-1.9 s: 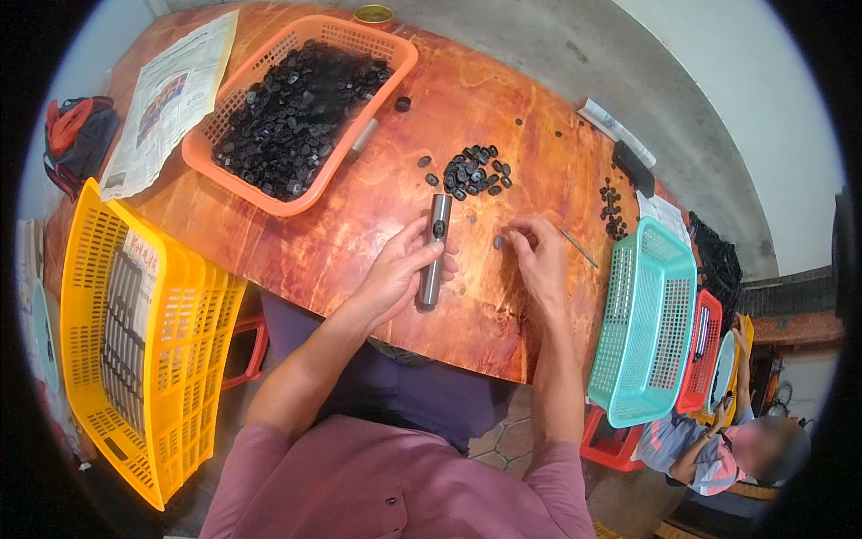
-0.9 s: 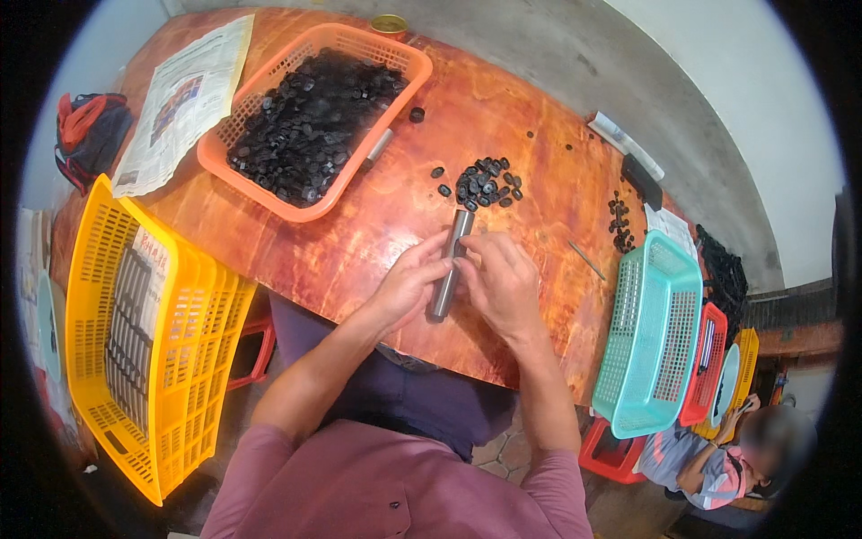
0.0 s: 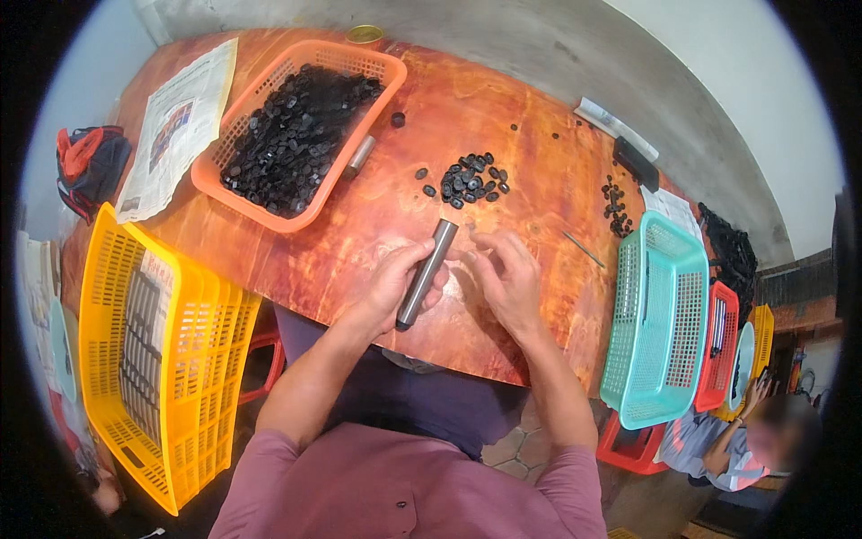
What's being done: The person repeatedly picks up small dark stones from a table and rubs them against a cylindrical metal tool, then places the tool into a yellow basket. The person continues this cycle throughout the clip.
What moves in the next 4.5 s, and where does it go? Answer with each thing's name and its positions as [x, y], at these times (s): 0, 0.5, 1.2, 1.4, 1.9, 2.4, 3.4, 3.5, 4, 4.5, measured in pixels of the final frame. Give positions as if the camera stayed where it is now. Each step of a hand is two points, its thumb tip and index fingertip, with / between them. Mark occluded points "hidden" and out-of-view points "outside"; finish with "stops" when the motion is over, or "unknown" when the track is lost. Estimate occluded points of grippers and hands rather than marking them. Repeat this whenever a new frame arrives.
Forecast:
gray metal flashlight tube: [427, 275] [437, 283] [443, 278] [437, 271] [439, 261] [439, 272] [445, 274] [446, 275] [449, 291] [447, 266]
left hand: [426, 241]/[451, 257] [450, 252]/[461, 273] [460, 281]/[465, 273] [456, 278]/[460, 253] [446, 277]/[460, 249] [454, 289]/[465, 261] [457, 287]/[460, 265] [456, 289]/[459, 267] [448, 303]/[456, 277] [453, 282]/[458, 254]
right hand: [473, 253]/[476, 240] [477, 254]/[471, 248] [484, 255]/[476, 244] [482, 255]/[478, 239] [485, 268]/[483, 249] [486, 284]/[490, 267] [470, 229]/[480, 230] [470, 230]/[480, 230] [471, 239]/[476, 241] [491, 224]/[488, 234]

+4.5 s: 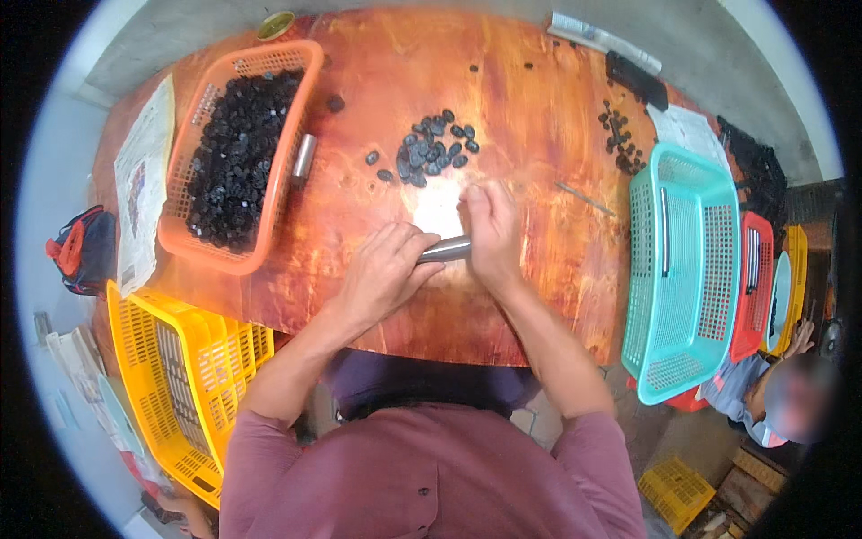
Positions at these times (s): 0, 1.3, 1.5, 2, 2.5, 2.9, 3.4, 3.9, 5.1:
gray metal flashlight tube: [426, 252] [411, 223] [399, 221] [405, 237] [423, 223] [110, 289] [195, 351] stops
left hand: [436, 267]/[435, 236] [418, 228]/[399, 203] [366, 218]/[338, 198] [402, 258]/[395, 232] [393, 244]/[388, 232] [124, 322]/[100, 308] [201, 361]/[193, 357] [203, 373]/[189, 365] [202, 379]/[185, 368]
right hand: [466, 194]/[467, 203] [426, 255]/[421, 226] [436, 239]/[436, 218] [459, 202]/[461, 192] [495, 177]/[487, 173] [500, 173]/[495, 168] [497, 176]/[498, 170] [503, 171]/[507, 164] [496, 175]/[501, 172]

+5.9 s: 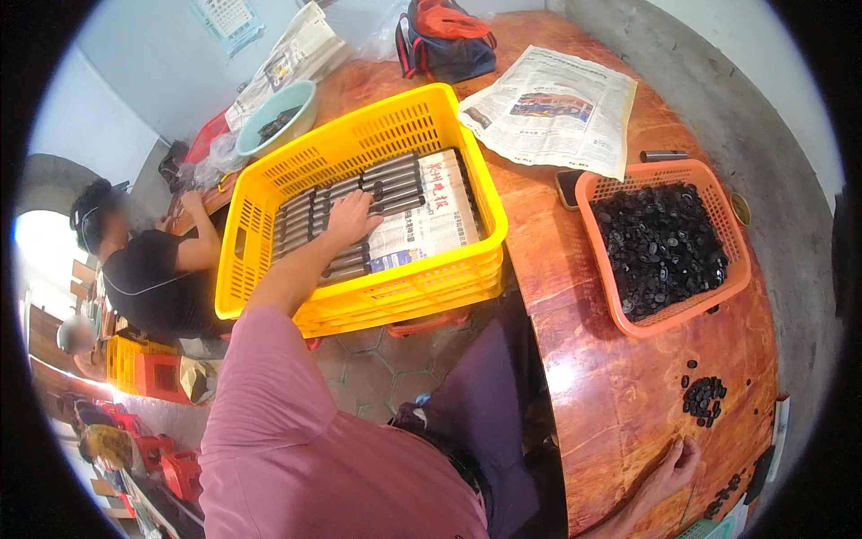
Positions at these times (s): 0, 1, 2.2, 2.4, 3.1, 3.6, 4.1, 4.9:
left hand: [378, 221]/[369, 202] [391, 215]/[371, 184] [400, 210]/[370, 181] [389, 212]/[360, 185] [426, 220]/[430, 188] [413, 203]/[406, 177] [404, 181]/[396, 162] [493, 188]/[504, 131]
right hand: [685, 440]/[683, 440] [687, 440]/[685, 440] [685, 442]/[684, 440] [684, 442]/[684, 439] [684, 441]/[683, 440] [675, 446]/[677, 443] [670, 434]/[674, 433] outside

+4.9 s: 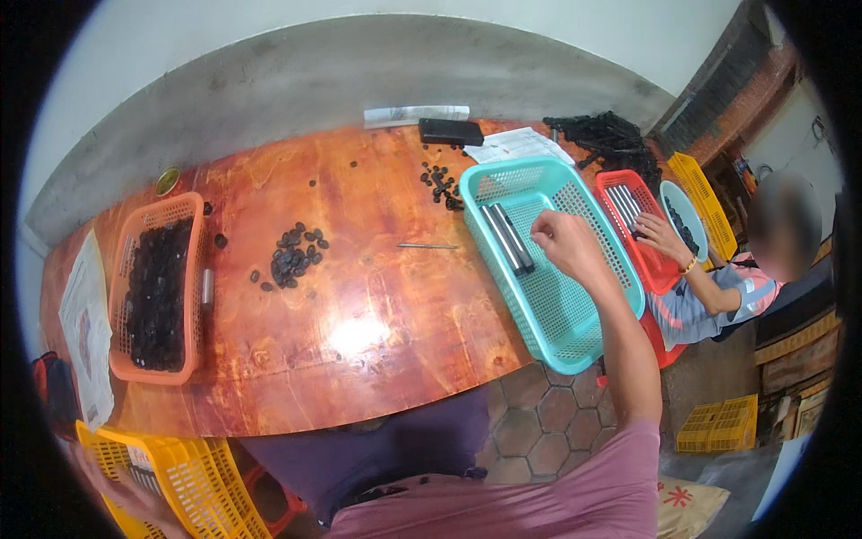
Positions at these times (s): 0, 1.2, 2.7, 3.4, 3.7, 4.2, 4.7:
gray metal flashlight tube: [512, 237] [340, 272] [291, 281] [300, 284] [299, 290] [317, 303] [324, 310]
small black oval button: hidden hidden hidden [377, 266] [377, 266] [348, 275] [326, 290]
left hand: [110, 462]/[83, 444] [291, 289]/[308, 260] [276, 277]/[288, 256] [285, 278]/[297, 258] [285, 282]/[298, 263] [307, 294]/[319, 271] [321, 299]/[326, 271]
right hand: [536, 235]/[538, 230] [347, 293]/[353, 272] [358, 269]/[355, 262] [378, 271]/[372, 257] [379, 278]/[376, 262] [351, 285]/[349, 266] [334, 295]/[327, 281]

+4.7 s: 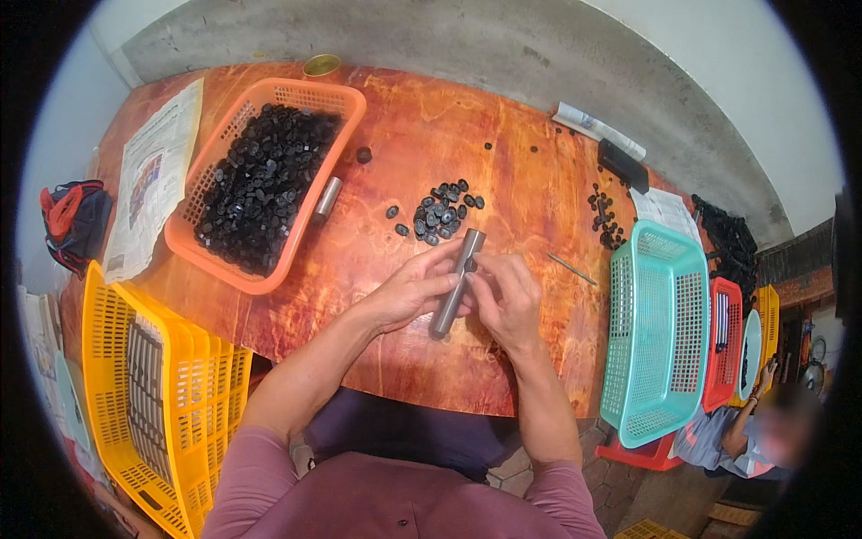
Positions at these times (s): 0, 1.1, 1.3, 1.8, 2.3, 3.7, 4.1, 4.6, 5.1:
gray metal flashlight tube: [457, 283] [440, 300] [440, 298] [444, 293] [426, 305] [442, 323] stops
left hand: [460, 272]/[470, 242] [455, 276]/[467, 288] [458, 277]/[468, 287] [455, 279]/[463, 278] [439, 313]/[444, 285] [444, 335]/[456, 313] [441, 335]/[451, 313] stops
right hand: [474, 274]/[478, 258] [472, 272]/[474, 252] [475, 270]/[474, 254] [482, 262]/[474, 247] [473, 289]/[464, 279] [478, 332]/[481, 314] [463, 273]/[470, 271] stops

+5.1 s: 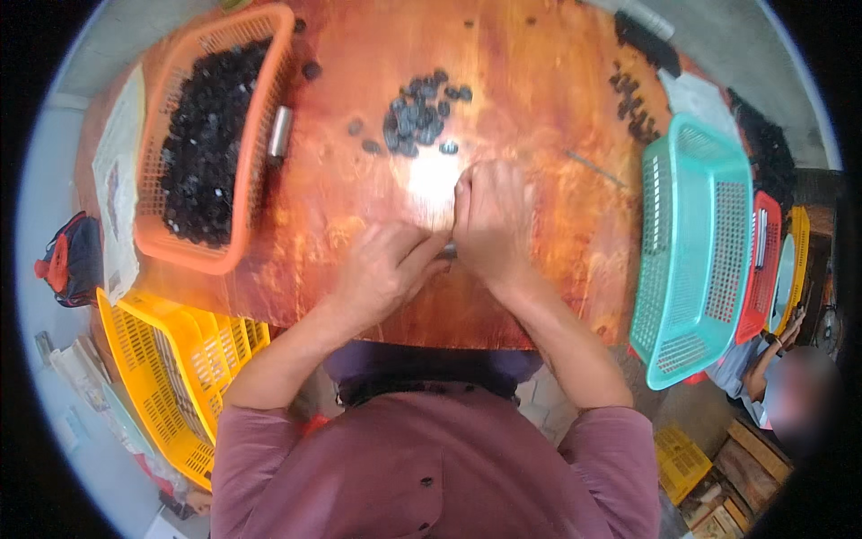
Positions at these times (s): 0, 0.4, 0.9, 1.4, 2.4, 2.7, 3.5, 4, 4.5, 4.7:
gray metal flashlight tube: [442, 251] [454, 221] [409, 224] [416, 213] [183, 356] [197, 350] [199, 355] hidden hidden hidden
left hand: [442, 268]/[445, 236] [478, 226]/[469, 197] [435, 226]/[416, 192] [418, 224]/[399, 200] [189, 354]/[182, 350] [204, 351]/[195, 348] [180, 366]/[169, 360] [293, 324]/[266, 298] [395, 290]/[374, 236] [399, 287]/[380, 234]
right hand: [464, 187]/[471, 185] [527, 155]/[512, 163] [484, 180]/[481, 175] [445, 219]/[450, 188] [502, 156]/[491, 146] [503, 156]/[493, 149] [492, 165]/[488, 153] [448, 231]/[450, 214] [693, 252]/[697, 243] [673, 198]/[674, 199]

